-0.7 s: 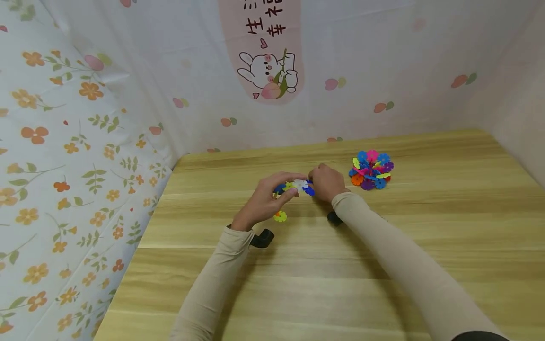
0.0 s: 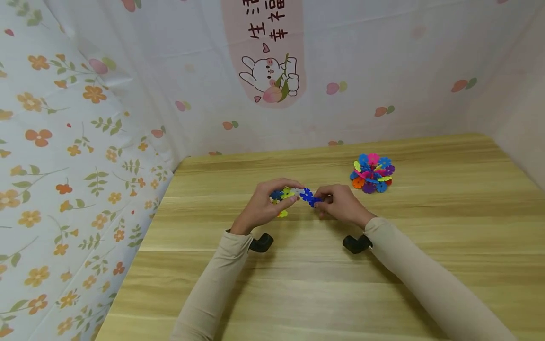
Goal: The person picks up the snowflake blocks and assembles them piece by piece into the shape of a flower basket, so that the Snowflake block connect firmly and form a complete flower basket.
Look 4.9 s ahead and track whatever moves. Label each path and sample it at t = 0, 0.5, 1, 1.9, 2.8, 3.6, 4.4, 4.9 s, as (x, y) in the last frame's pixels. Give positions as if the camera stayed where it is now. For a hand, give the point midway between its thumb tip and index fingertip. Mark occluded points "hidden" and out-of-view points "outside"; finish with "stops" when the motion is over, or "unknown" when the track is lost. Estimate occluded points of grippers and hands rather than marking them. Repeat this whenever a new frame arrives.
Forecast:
arched chain of snowflake blocks: (281, 194) (284, 195) (286, 198) (288, 189) (304, 175) (304, 180) stops
left hand: (304, 194) (305, 194) (307, 197) (297, 184) (290, 199) (290, 198) (280, 191) (312, 175)
right hand: (317, 204) (322, 200) (322, 203) (325, 199) (325, 203) (330, 200) (340, 201) (371, 172)

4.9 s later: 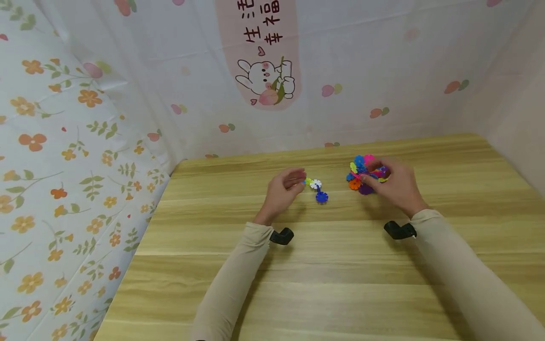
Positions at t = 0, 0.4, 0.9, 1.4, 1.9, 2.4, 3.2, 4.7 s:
dark blue snowflake block: (322, 198) (322, 198) (322, 198) hidden hidden hidden (325, 193) (334, 194)
multicolored snowflake block basket body: (368, 174) (368, 175) (372, 176) (349, 200) (324, 215) (315, 211) stops
left hand: (308, 177) (355, 173) (366, 174) (343, 197) (313, 215) (302, 210) (288, 200) (290, 206)
right hand: (367, 174) (376, 167) (378, 170) (356, 195) (328, 213) (321, 211) (332, 193) (338, 194)

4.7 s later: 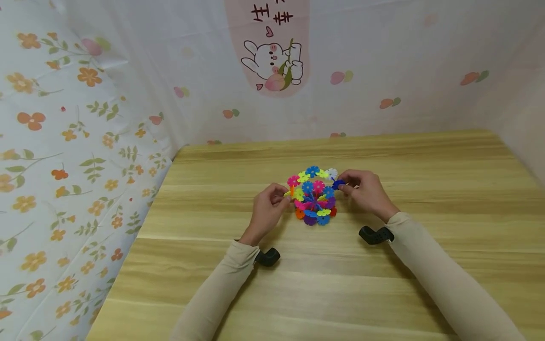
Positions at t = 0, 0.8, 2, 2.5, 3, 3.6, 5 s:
right hand: (342, 185) (339, 189) (338, 194) (336, 195) (336, 195) (335, 198) (342, 187)

